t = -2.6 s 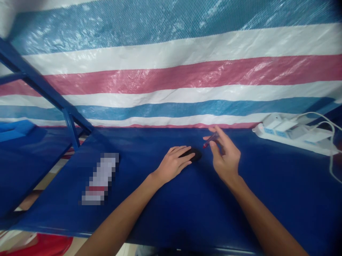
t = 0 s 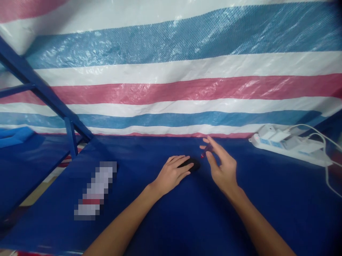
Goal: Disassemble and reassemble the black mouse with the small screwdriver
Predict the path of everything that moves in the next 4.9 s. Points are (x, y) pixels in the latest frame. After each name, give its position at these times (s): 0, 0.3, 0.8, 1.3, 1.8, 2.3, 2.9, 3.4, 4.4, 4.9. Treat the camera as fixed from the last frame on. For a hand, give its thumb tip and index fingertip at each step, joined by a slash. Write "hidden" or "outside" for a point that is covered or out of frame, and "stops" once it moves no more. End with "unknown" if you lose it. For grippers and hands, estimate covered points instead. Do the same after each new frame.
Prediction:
black computer mouse: (191, 164) (191, 164) (191, 164) (184, 162) (182, 162) (183, 163) (185, 167) (183, 169) (184, 169) (187, 168)
small red and clear screwdriver: (204, 154) (204, 154) (205, 154) (200, 166) (189, 182) (186, 181) (190, 191) stops
black mouse top shell: hidden hidden hidden hidden (183, 163) (183, 164) (186, 167) (182, 161) (182, 149) (182, 149)
small green and brown circuit board: hidden hidden hidden hidden hidden hidden hidden (184, 168) (183, 167) (186, 157)
left hand: (190, 173)/(195, 165) (190, 173)/(195, 165) (190, 173)/(195, 165) (179, 168)/(190, 157) (181, 161)/(182, 155) (184, 173)/(184, 153) (183, 177)/(184, 153) (182, 163)/(181, 155) (181, 170)/(179, 165) (181, 162)/(182, 154)
right hand: (208, 152)/(207, 138) (206, 152)/(208, 138) (207, 152)/(210, 138) (202, 155)/(205, 149) (193, 179)/(195, 176) (192, 178)/(194, 176) (189, 171)/(186, 160) (193, 161)/(189, 152) (196, 158)/(192, 153) (191, 162)/(189, 151)

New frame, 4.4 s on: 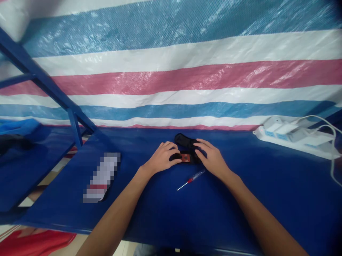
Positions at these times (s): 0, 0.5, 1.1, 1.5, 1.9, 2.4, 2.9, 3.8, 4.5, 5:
small green and brown circuit board: (184, 158) (188, 148) (189, 145) (190, 145) (194, 149) (189, 147) (188, 146) (189, 148) (190, 150) (186, 155)
left hand: (182, 161)/(181, 156) (183, 153)/(184, 145) (183, 151)/(181, 140) (184, 152)/(181, 139) (189, 155)/(190, 148) (186, 153)/(184, 142) (184, 151)/(181, 140) (184, 151)/(183, 145) (187, 156)/(187, 147) (184, 157)/(183, 152)
right hand: (198, 150)/(193, 145) (193, 153)/(191, 143) (196, 151)/(194, 140) (196, 150)/(195, 141) (198, 146)/(200, 158) (198, 148)/(194, 142) (196, 151)/(195, 140) (197, 150)/(196, 149) (195, 152)/(198, 158) (198, 148)/(197, 153)

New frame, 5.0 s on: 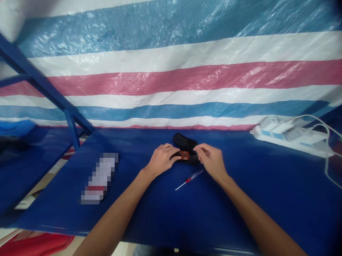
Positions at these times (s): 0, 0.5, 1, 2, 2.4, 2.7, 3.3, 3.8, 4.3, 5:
black mouse top shell: (185, 142) (185, 142) (185, 142) (186, 148) (185, 151) (185, 153) stops
left hand: (182, 157)/(181, 152) (181, 157)/(181, 152) (181, 158)/(181, 153) (182, 155)/(180, 138) (185, 162)/(180, 138) (184, 164)/(181, 139) (183, 164)/(180, 139) (183, 164)/(181, 140) stops
right hand: (196, 148)/(195, 153) (196, 147)/(195, 152) (197, 148)/(193, 146) (198, 142)/(195, 146) (189, 158)/(186, 144) (189, 159)/(184, 146) (188, 160)/(183, 148) stops

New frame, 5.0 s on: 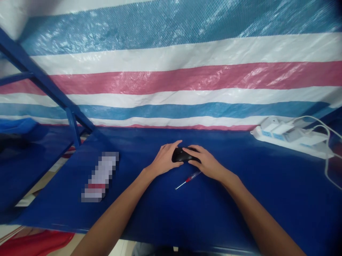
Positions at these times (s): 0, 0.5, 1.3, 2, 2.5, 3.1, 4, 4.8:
small red and clear screwdriver: (189, 179) (189, 179) (189, 179) (189, 179) (190, 175) (192, 144) stops
left hand: (183, 164)/(183, 141) (183, 163)/(182, 141) (182, 157)/(180, 141) (182, 156)/(185, 145) (180, 151)/(183, 146) (172, 146)/(176, 140) (176, 147)/(178, 146) (177, 149)/(180, 146)
right hand: (190, 160)/(182, 149) (188, 160)/(182, 149) (193, 157)/(187, 144) (195, 156)/(197, 159) (195, 173)/(194, 171) (203, 144)/(202, 143) stops

